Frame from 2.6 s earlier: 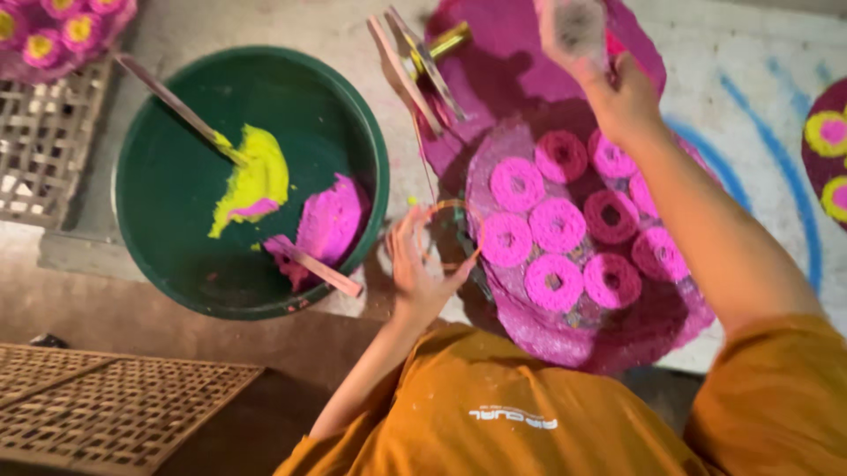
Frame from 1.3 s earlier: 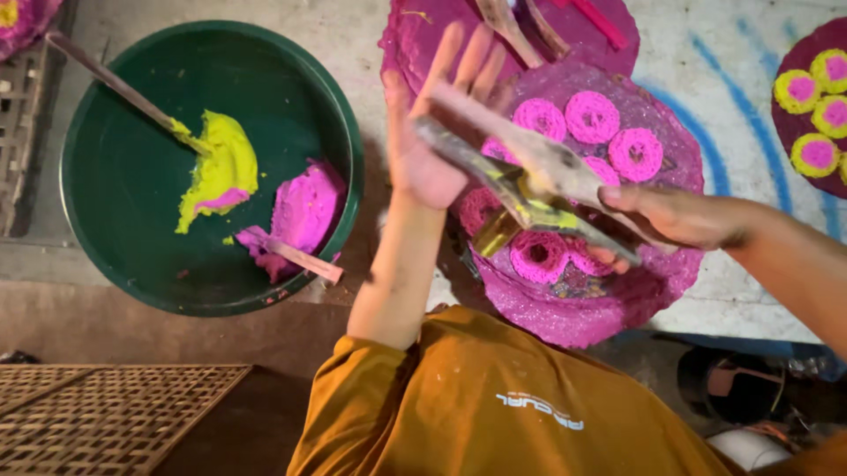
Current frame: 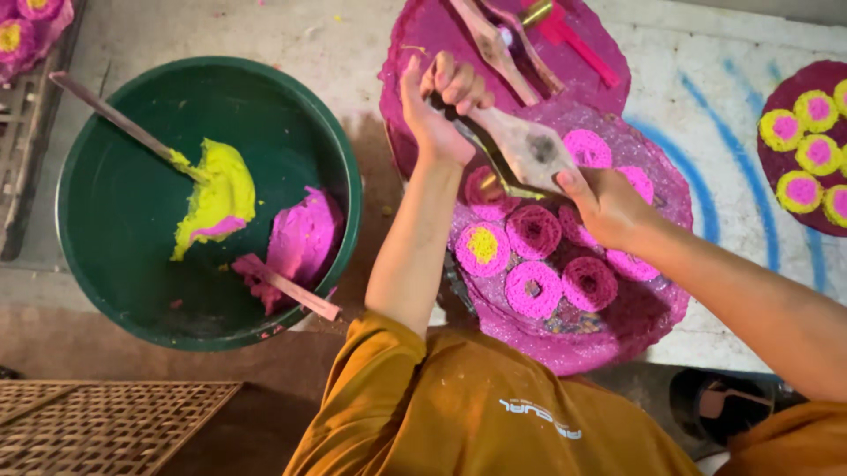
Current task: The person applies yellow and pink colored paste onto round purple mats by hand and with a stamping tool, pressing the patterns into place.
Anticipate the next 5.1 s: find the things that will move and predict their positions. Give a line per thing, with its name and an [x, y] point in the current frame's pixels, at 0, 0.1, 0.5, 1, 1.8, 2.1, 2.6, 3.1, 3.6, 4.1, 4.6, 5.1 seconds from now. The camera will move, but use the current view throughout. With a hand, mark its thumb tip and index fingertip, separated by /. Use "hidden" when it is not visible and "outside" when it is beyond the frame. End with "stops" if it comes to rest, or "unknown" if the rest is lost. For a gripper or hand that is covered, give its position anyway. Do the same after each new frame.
wooden dough press with brass nozzle and yellow paste: [532, 155] [539, 153] [559, 168] [571, 187] [641, 184] [652, 180] [660, 167] [561, 273] outside [92, 354] [82, 218] [131, 225]
wooden spatula for yellow paste: [127, 126] [127, 126] [127, 126] [127, 126] [127, 126] [127, 126] [127, 126] [127, 126] [127, 126] [127, 126] [192, 79] [249, 218]
left hand: [416, 61]/[440, 88] [419, 64]/[442, 91] [441, 71]/[459, 95] [460, 101]/[478, 125] [591, 99]/[587, 126] [603, 99]/[598, 126] [567, 137]/[572, 161] [538, 335]/[545, 309] outside/[340, 447] [25, 429]/[112, 360] [131, 230]/[104, 214] [171, 237]/[139, 219]
right hand: [566, 171]/[563, 186] [566, 170]/[566, 190] [595, 186]/[596, 222] [603, 205]/[600, 209] [671, 212]/[669, 220] [683, 209]/[680, 216] [694, 204]/[676, 202] [611, 331]/[623, 283] outside [215, 209]/[197, 218] [205, 145]/[207, 122] [256, 227]/[264, 216]

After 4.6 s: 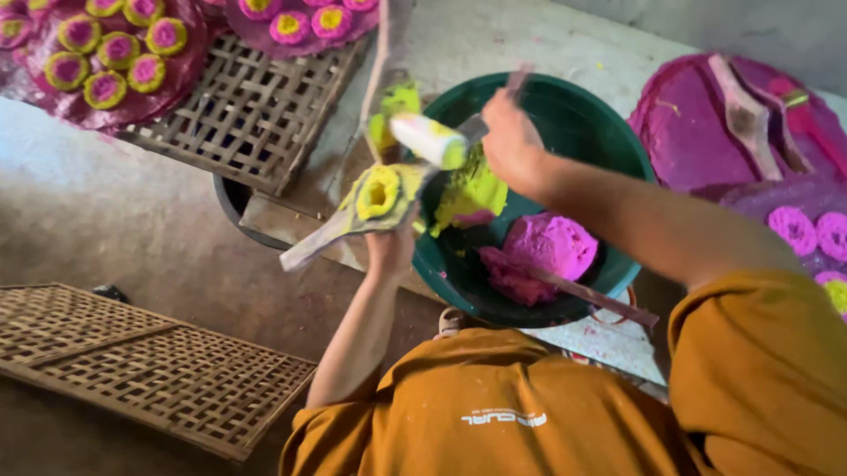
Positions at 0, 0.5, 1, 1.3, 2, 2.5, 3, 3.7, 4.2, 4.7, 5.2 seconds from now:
wooden dough press with brass nozzle and yellow paste: [384, 178] [414, 197] [413, 196] [404, 161] [515, 185] [472, 151] [466, 138] [448, 138] [475, 122] [533, 104] [459, 122]
wooden spatula for yellow paste: [510, 99] [523, 224] [495, 263] [580, 244] [574, 218] [539, 212] [538, 207] [663, 125] [631, 144] [635, 150] [607, 246]
left hand: [415, 201]/[400, 181] [442, 217]/[424, 194] [444, 218]/[428, 195] [438, 173]/[416, 149] [522, 202]/[525, 158] [495, 164]/[486, 130] [482, 146]/[465, 106] [452, 184]/[457, 166] [493, 184]/[497, 145] [553, 165]/[556, 145] [497, 144]/[485, 98]
right hand: [498, 152]/[505, 135] [545, 234]/[546, 226] [518, 289]/[513, 272] [622, 263]/[583, 242] [574, 235]/[563, 211] [566, 221]/[560, 243] [555, 235]/[539, 195] [672, 166]/[662, 124] [636, 160]/[629, 120] [625, 176]/[644, 138] [616, 254]/[600, 221]

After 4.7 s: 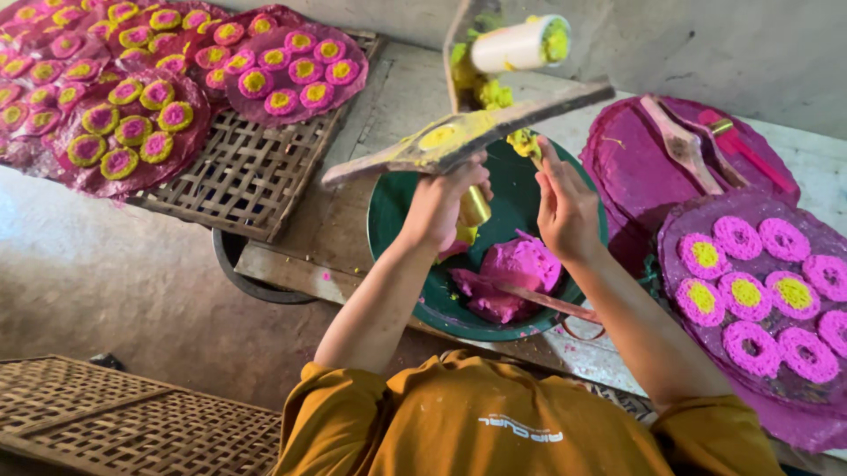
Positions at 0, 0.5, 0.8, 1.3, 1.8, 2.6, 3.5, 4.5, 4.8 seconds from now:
wooden dough press with brass nozzle and yellow paste: [457, 130] [396, 146] [462, 211] [442, 219] [393, 199] [361, 158] [699, 351] outside outside
wooden spatula for yellow paste: [532, 149] [534, 233] [496, 215] [506, 220] [490, 205] [467, 243] [419, 265] stops
left hand: [481, 174]/[482, 160] [430, 161]/[412, 125] [472, 241]/[464, 170] [450, 232]/[451, 194] [429, 208]/[409, 170] [392, 174]/[369, 151] [669, 368]/[736, 322] outside outside
right hand: [539, 175]/[542, 142] [547, 242]/[530, 217] [518, 231]/[520, 226] [549, 227]/[539, 216] [508, 221]/[497, 202] [492, 261]/[478, 236] outside/[750, 237] outside outside

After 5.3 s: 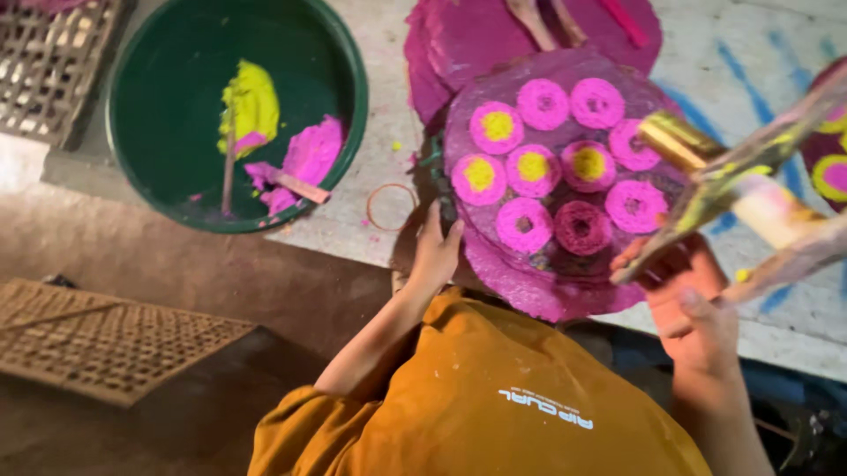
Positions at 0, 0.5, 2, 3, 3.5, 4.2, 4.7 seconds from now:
wooden dough press with brass nozzle and yellow paste: [748, 198] [650, 156] [560, 165] [633, 198] [648, 207] [688, 178] [710, 144]
round purple plastic mat with pink paste rings: [566, 165] [563, 186] [567, 151] stops
stack of round purple plastic mats with dark print: [556, 288] [522, 281] stops
left hand: [459, 222]/[442, 197] [465, 120]/[459, 90] [470, 69]/[498, 71] [570, 59]/[610, 67] [589, 91]/[601, 111] [639, 58]/[653, 80] [667, 19]/[680, 44]
right hand: [684, 292]/[659, 224] [661, 243]/[612, 210] [634, 206]/[588, 246] [719, 264]/[653, 290] [678, 249]/[653, 293] [718, 219]/[692, 262] [747, 188]/[696, 234]

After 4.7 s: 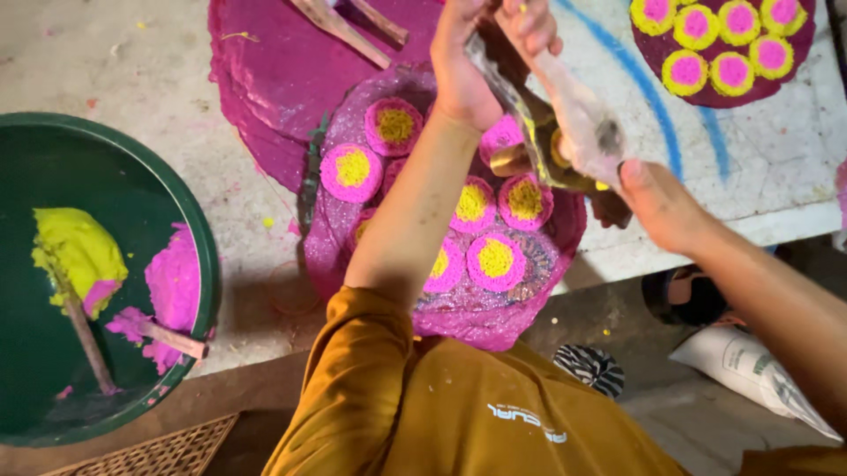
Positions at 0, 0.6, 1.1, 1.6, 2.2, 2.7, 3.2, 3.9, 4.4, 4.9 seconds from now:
wooden dough press with brass nozzle and yellow paste: [578, 136] [548, 122] [493, 108] [476, 99] [478, 9] [483, 19] stops
round purple plastic mat with pink paste rings: [447, 198] [447, 198] [447, 198] [447, 198] [447, 198] [432, 222] [465, 202] [536, 230] [736, 196] [798, 143]
left hand: [472, 2]/[501, 26] [435, 4]/[461, 30] [371, 2]/[399, 22] outside [316, 259]/[311, 237] [336, 264]/[328, 240] [360, 256]/[356, 230] [462, 203]/[462, 183] [674, 126]/[677, 116] [612, 176]/[617, 150]
right hand: [632, 165]/[600, 210] [585, 142]/[582, 175] [534, 129]/[538, 151] [513, 114]/[514, 128] [498, 42]/[532, 27] [572, 103]/[575, 87] [586, 171]/[591, 164] [651, 163]/[652, 163] outside [800, 170]/[818, 157]

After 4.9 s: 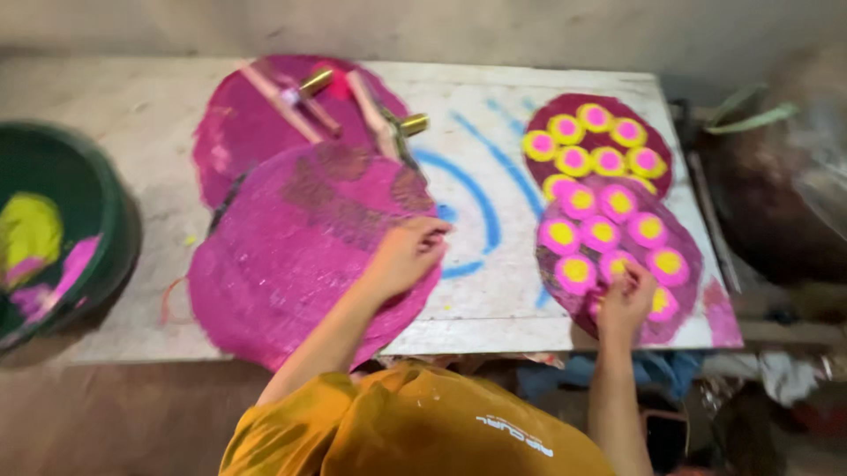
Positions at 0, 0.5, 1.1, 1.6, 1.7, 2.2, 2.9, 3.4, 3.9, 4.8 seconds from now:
wooden dough press with brass nozzle and yellow paste: [386, 132] [386, 132] [384, 123] [434, 237] [456, 240] [434, 241] outside outside outside outside
thin orange ring: [149, 321] [149, 321] [186, 282] [265, 256] [265, 252] [234, 276] [159, 279] stops
round purple plastic mat with pink paste rings: [617, 254] [576, 249] [576, 249] [576, 249] [576, 249] [576, 249] [576, 249] hidden hidden hidden
stack of round purple plastic mats with dark print: [311, 251] [311, 251] [311, 251] [311, 251] [311, 251] [290, 267] [179, 282] stops
left hand: [442, 250]/[447, 232] [202, 349]/[194, 326] [184, 316]/[183, 307] [273, 318]/[280, 302] [271, 314]/[275, 301] [250, 307]/[248, 272] outside/[127, 432] outside outside outside
right hand: [615, 272]/[626, 263] [408, 173]/[421, 162] [394, 166]/[407, 169] [422, 292]/[430, 282] [440, 292]/[448, 281] [424, 302]/[421, 304] outside/[147, 425] outside [22, 321]/[33, 311] [25, 195]/[42, 193]

